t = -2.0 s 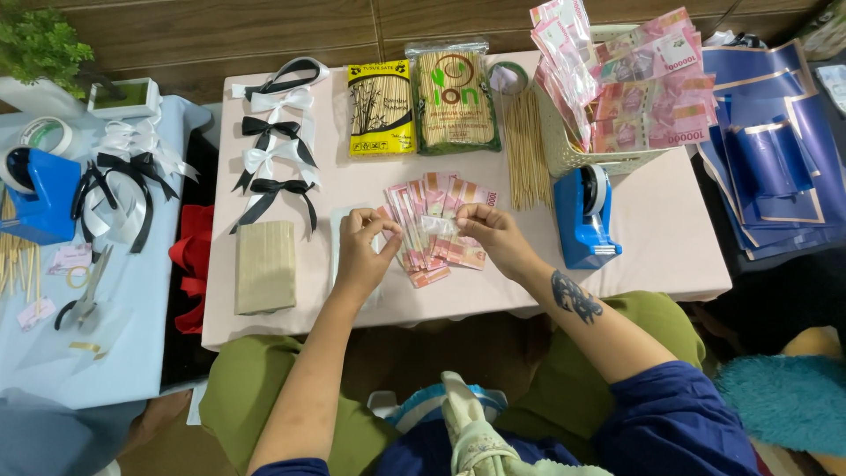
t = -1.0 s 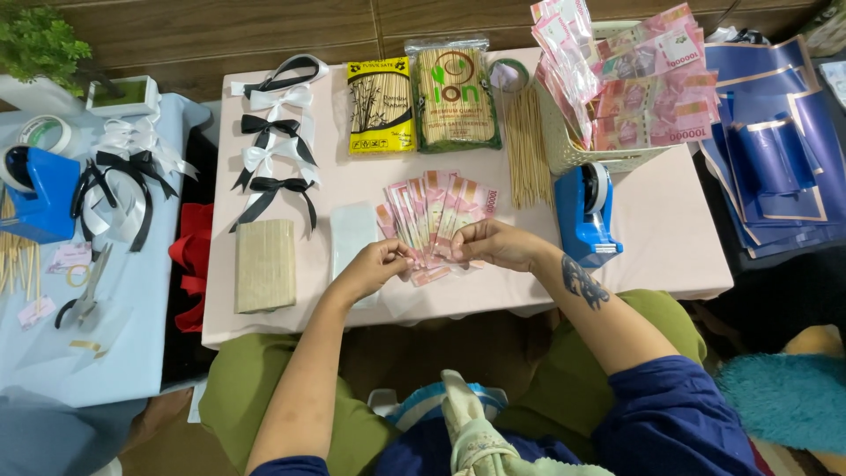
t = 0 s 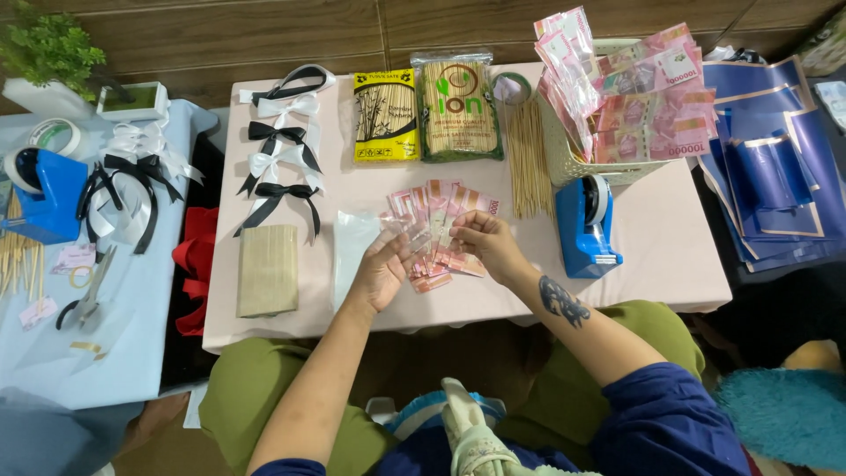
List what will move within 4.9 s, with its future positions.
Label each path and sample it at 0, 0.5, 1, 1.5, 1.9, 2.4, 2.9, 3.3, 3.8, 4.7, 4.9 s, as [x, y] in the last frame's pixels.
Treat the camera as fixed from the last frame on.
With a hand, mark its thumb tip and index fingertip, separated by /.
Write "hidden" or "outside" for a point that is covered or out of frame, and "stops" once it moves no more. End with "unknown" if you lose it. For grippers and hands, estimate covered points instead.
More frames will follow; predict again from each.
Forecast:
clear plastic sleeve: [410, 234] [401, 242] [349, 226] [347, 226] [333, 221] [412, 254] [410, 253] [393, 244] [382, 240] [347, 224] [349, 224]
pink 100000 rupiah banknote: [469, 230] [469, 230] [469, 230] [469, 229] [459, 218] [460, 236] [460, 235] [456, 239] [458, 238] [486, 226] [476, 214]
left hand: [405, 233]/[408, 221] [398, 231]/[407, 224] [360, 217]/[369, 211] [358, 216]/[366, 210] [342, 213]/[349, 205] [411, 242]/[418, 236] [420, 243]/[426, 233] [405, 233]/[407, 225] [398, 228]/[397, 225] [361, 216]/[363, 215] [364, 218]/[365, 216]
right hand: [453, 232]/[455, 225] [447, 235]/[450, 231] [453, 260]/[469, 252] [466, 256]/[471, 251] [480, 244]/[480, 237] [476, 234]/[469, 219] [456, 244]/[453, 216] [461, 239]/[459, 220] [465, 222]/[462, 221] [494, 227]/[492, 220] [505, 213]/[498, 204]

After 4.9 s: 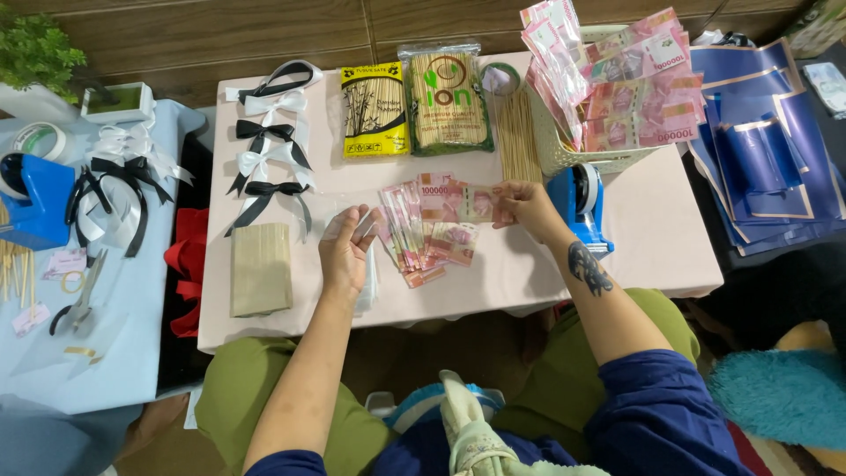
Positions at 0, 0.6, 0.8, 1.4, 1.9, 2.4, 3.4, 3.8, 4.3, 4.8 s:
clear plastic sleeve: [338, 218] [346, 223] [349, 225] [345, 222] [346, 225] [343, 221] [351, 218] [351, 220] [354, 221] [361, 223]
pink 100000 rupiah banknote: [465, 204] [457, 219] [455, 222] [451, 213] [447, 214] [447, 212] [437, 215] [429, 221] stops
left hand: [354, 211]/[355, 210] [364, 214]/[364, 213] [372, 216]/[371, 215] [379, 220]/[373, 212] [399, 228]/[389, 219] [401, 236]/[383, 210] [400, 227]/[394, 232] [395, 231]/[386, 221] [396, 230]/[387, 221] [410, 237]/[395, 228]
right hand: [495, 203]/[489, 194] [489, 211]/[483, 202] [486, 212]/[480, 202] [486, 206]/[482, 197] [482, 209]/[479, 197] [482, 210]/[479, 200] [469, 219]/[466, 206] [461, 226]/[457, 215] stops

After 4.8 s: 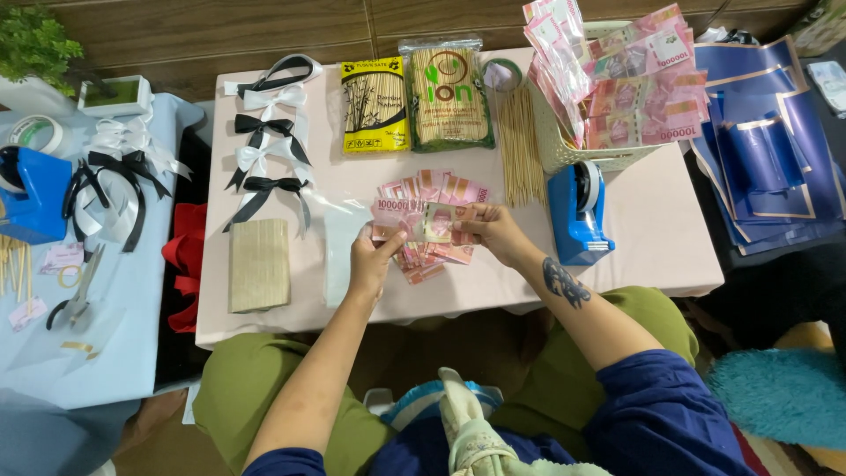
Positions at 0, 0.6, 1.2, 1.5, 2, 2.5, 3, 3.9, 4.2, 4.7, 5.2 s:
clear plastic sleeve: [360, 219] [369, 218] [376, 221] [377, 220] [379, 221] [380, 224] [382, 227] stops
pink 100000 rupiah banknote: [423, 221] [419, 218] [412, 220] [405, 220] [403, 221] [397, 227] [394, 227] [390, 226] stops
left hand: [409, 233]/[393, 224] [402, 231]/[389, 228] [410, 232]/[398, 233] [410, 234]/[400, 237] [408, 233]/[399, 238] [386, 223]/[380, 222] [404, 227]/[397, 235] [395, 224]/[392, 227] [395, 229]/[392, 234] [409, 233]/[404, 234] [393, 227]/[390, 227]
right hand: [456, 225]/[453, 215] [445, 233]/[444, 221] [441, 235]/[438, 223] [442, 233]/[438, 227] [441, 232]/[440, 230] [437, 240]/[436, 239] [442, 232]/[440, 230] [438, 237]/[437, 236] stops

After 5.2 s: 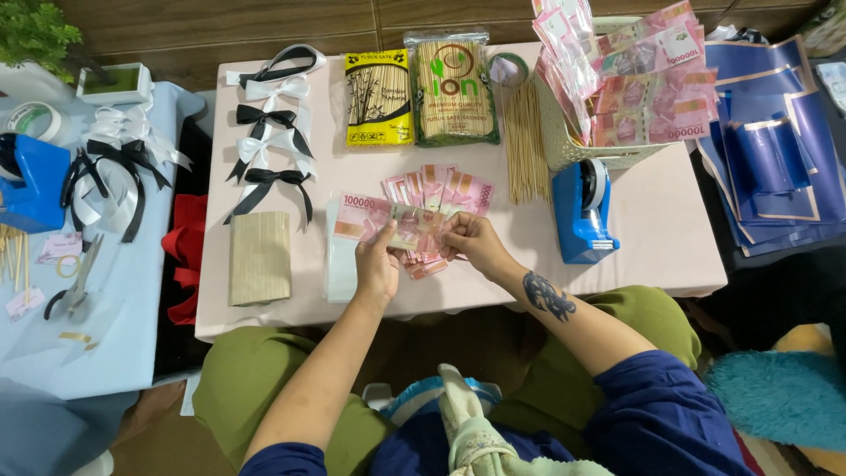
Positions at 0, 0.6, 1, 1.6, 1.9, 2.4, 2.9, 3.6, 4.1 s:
clear plastic sleeve: [389, 225] [387, 226] [381, 221] [410, 212] [419, 222] [445, 211] [440, 211] [431, 253] [436, 251]
pink 100000 rupiah banknote: [389, 225] [387, 226] [377, 221] [406, 212] [415, 223] [441, 214] [436, 214] [431, 256] [436, 254]
left hand: [396, 223]/[393, 223] [406, 222]/[403, 236] [394, 217]/[392, 224] [365, 209]/[364, 206] [383, 221]/[382, 218] [406, 228]/[407, 226] [405, 227]/[408, 228] [430, 222]/[432, 224] [408, 217]/[396, 207]
right hand: [441, 238]/[442, 233] [438, 240]/[438, 235] [444, 218]/[436, 221] [461, 210]/[466, 208] [469, 209]/[471, 204] [425, 232]/[428, 232] [483, 186]/[481, 196] [438, 230]/[437, 234] [450, 217]/[461, 209]

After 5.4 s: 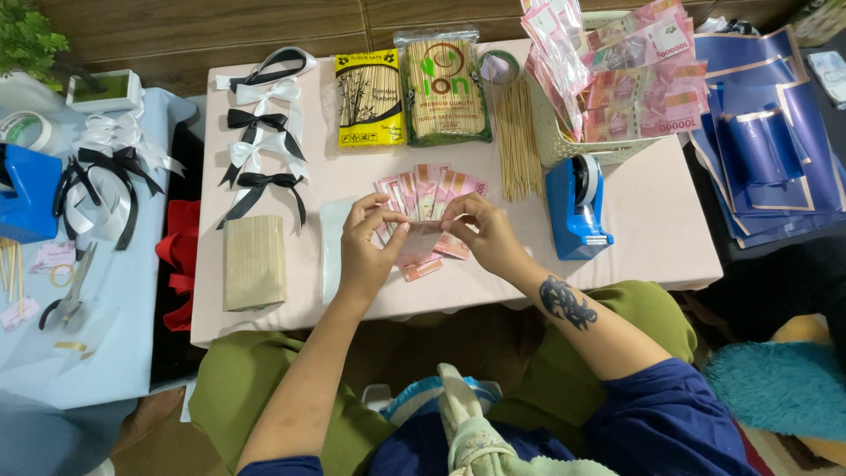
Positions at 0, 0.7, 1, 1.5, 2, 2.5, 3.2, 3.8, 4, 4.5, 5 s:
clear plastic sleeve: [420, 241] [425, 249] [419, 251] [440, 256] [438, 248] [437, 252] [449, 248] [411, 237] [402, 229] [392, 223] [381, 218]
pink 100000 rupiah banknote: [420, 243] [425, 251] [419, 252] [440, 257] [438, 251] [437, 254] [449, 251] [407, 235] [399, 227] [389, 222] [380, 217]
left hand: [403, 227]/[404, 222] [407, 226]/[410, 218] [403, 225]/[408, 221] [429, 246]/[430, 218] [420, 228]/[425, 222] [414, 232]/[423, 223] [443, 271]/[441, 255] [377, 213]/[375, 208] [354, 203]/[359, 198] [401, 223]/[399, 222] [384, 225]/[383, 220]
right hand: [443, 225]/[443, 219] [439, 223]/[441, 218] [441, 229]/[444, 230] [439, 215]/[430, 220] [439, 219]/[443, 221] [445, 217]/[449, 221] [460, 208]/[460, 206] [457, 235]/[454, 231] [447, 233]/[445, 230] [434, 233]/[434, 233] [527, 193]/[532, 195]

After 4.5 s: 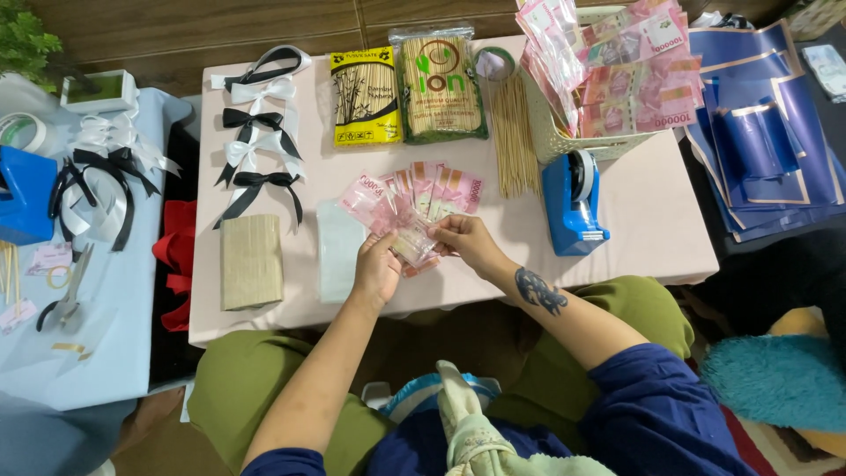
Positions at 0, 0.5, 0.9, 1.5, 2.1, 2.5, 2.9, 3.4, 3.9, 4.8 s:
left hand: [398, 222]/[396, 221] [381, 224]/[380, 219] [381, 226]/[380, 221] [383, 226]/[382, 221] [385, 227]/[384, 221] [385, 229]/[384, 223] [386, 230]/[386, 224] [389, 233]/[388, 226] [391, 231]/[388, 226] [382, 228]/[382, 222]
right hand: [431, 232]/[430, 232] [524, 191]/[528, 193] [523, 188]/[530, 195] [524, 182]/[532, 180] [517, 183]/[524, 189] [512, 185]/[518, 191] [521, 187]/[527, 192] [516, 188]/[520, 191] [516, 177]/[522, 174] [525, 176]/[523, 185]

